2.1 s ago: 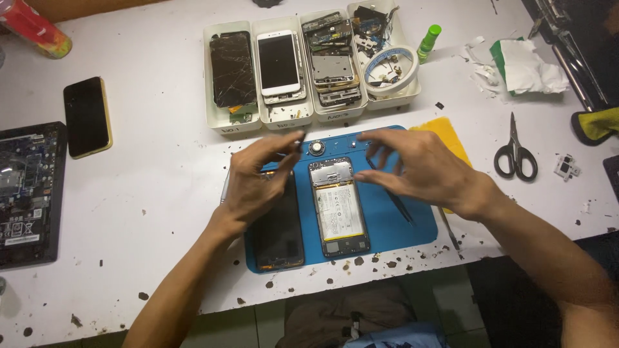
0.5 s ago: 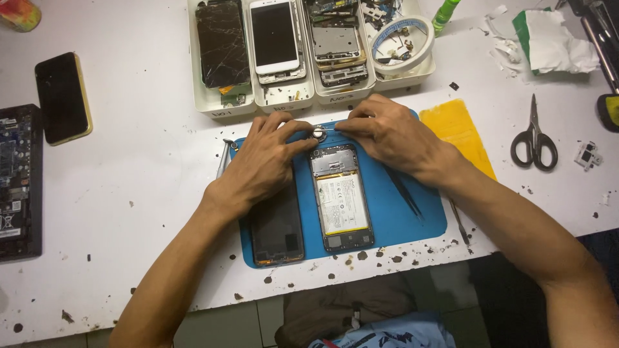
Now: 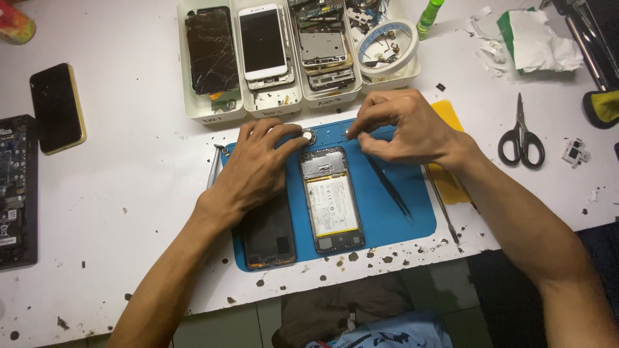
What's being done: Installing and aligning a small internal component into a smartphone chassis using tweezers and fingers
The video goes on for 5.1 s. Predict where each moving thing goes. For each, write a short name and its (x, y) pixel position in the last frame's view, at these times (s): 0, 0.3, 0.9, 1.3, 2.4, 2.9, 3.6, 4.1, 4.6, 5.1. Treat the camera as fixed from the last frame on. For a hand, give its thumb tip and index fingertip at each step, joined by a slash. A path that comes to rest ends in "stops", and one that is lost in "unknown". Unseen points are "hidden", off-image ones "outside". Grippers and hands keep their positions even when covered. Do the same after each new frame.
small black precision screwdriver: (352, 136) (345, 129) (330, 137) (329, 138) hidden hidden hidden hidden hidden hidden
left hand: (271, 152)/(308, 141) (288, 166)/(309, 156) (313, 197)/(319, 181) (312, 194)/(317, 180) (314, 193)/(319, 179) (312, 193)/(318, 180) (312, 193)/(319, 179) (312, 192)/(319, 180) (312, 192)/(318, 178) (303, 185)/(313, 176)
right hand: (359, 136)/(348, 134) (342, 120)/(336, 115) (329, 123)/(327, 122) (329, 124)/(326, 124) (322, 138)/(308, 130) (323, 132)/(311, 126) (321, 134)/(309, 123) (320, 141)/(309, 128) (324, 137)/(313, 128) (326, 137)/(317, 131)

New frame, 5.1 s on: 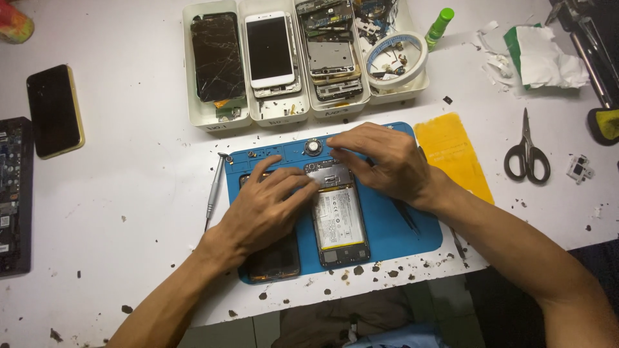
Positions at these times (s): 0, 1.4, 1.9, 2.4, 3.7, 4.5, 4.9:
left hand: (308, 197)/(318, 188) (337, 145)/(332, 135) (332, 144)/(329, 140) (336, 143)/(328, 144) (338, 145)/(328, 146) (321, 217)/(322, 198) (317, 217)/(321, 198)
right hand: (334, 150)/(325, 144) (331, 152)/(341, 124) (333, 157)/(338, 126) (333, 155)/(342, 124) (332, 157)/(339, 125) (335, 149)/(328, 140) (334, 150)/(326, 142)

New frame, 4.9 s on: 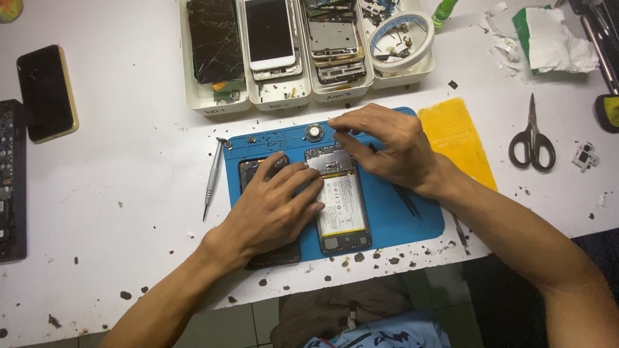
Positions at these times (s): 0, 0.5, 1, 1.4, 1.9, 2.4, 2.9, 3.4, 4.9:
left hand: (318, 203)/(322, 185) (319, 203)/(322, 185) (319, 203)/(322, 186) (320, 203)/(322, 185) (318, 201)/(323, 184) (219, 140)/(225, 133) (226, 145)/(230, 143) (237, 142)/(240, 138) (236, 143)/(236, 139)

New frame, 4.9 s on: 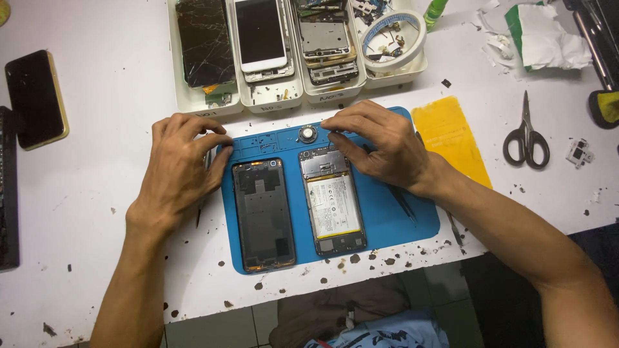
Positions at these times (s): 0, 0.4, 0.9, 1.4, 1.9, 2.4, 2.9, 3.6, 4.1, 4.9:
left hand: (229, 145)/(229, 142) (232, 141)/(233, 140) (223, 140)/(232, 142) (212, 139)/(224, 135) (282, 176)/(296, 167) (320, 196)/(325, 184) stops

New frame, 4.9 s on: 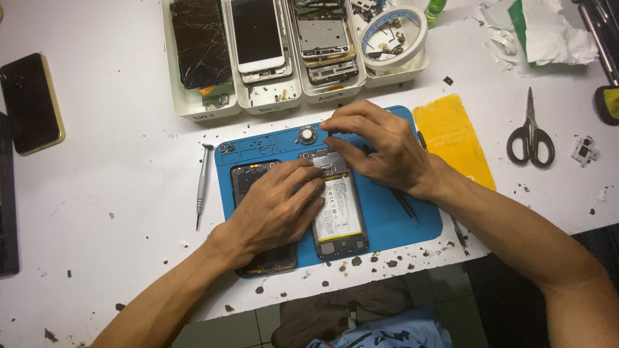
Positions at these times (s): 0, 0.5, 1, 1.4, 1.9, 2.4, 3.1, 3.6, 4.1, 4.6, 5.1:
small black precision screwdriver: (330, 135) (329, 136) (329, 137) (327, 135) (326, 134) (336, 127) (350, 122) (383, 91) (386, 86) (380, 87) (335, 131)
black tweezers: (400, 197) (400, 197) (400, 197) (400, 197) (400, 197) (400, 197) (400, 197) (400, 197) (422, 216) (293, 172) (267, 169)
left hand: (322, 196)/(324, 184) (322, 195)/(325, 184) (323, 196)/(324, 184) (323, 195)/(324, 184) (323, 196)/(325, 184) (322, 196)/(324, 186) (277, 155)/(277, 154) (337, 197)/(358, 174) (398, 193)/(393, 194) (284, 170)/(291, 155) (271, 165)/(277, 158)
right hand: (329, 139)/(322, 126) (332, 140)/(319, 125) (329, 141)/(315, 126) (334, 136)/(319, 121) (334, 137)/(321, 120) (336, 131)/(327, 114) (351, 113)/(347, 94) (387, 80)/(385, 58) (390, 74)/(389, 55) (383, 77)/(383, 59) (339, 125)/(340, 109)

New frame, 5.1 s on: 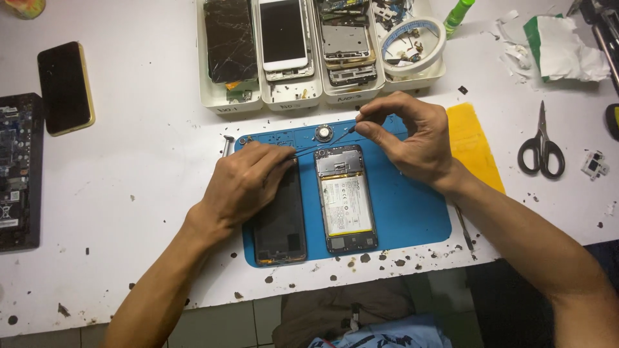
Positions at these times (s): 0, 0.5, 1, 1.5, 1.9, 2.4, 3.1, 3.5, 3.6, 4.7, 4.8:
small black precision screwdriver: (353, 129) (347, 134) (353, 127) (362, 118) (363, 117) (369, 112) (373, 110) (370, 110) (366, 109) (355, 122) (355, 124)
black tweezers: (294, 155) (298, 155) (284, 149) (231, 149) (232, 150) (267, 172) (280, 165) (272, 176) (271, 177) hidden hidden
left hand: (289, 159)/(296, 152) (291, 160)/(297, 154) (282, 156)/(286, 152) (229, 151)/(234, 144) (230, 155)/(236, 144) (259, 178)/(271, 171) (263, 188)/(269, 181) (269, 197)/(273, 194) (272, 199)/(274, 194) (301, 147)/(317, 144) (301, 147)/(318, 144)
right hand: (357, 124)/(360, 108) (356, 129)/(355, 115) (357, 123)/(359, 108) (365, 111)/(371, 95) (368, 108)/(372, 93) (375, 99)/(380, 87) (378, 103)/(382, 91) (375, 102)/(378, 97) (374, 104)/(375, 97) (362, 119)/(356, 118) (359, 122)/(355, 120)

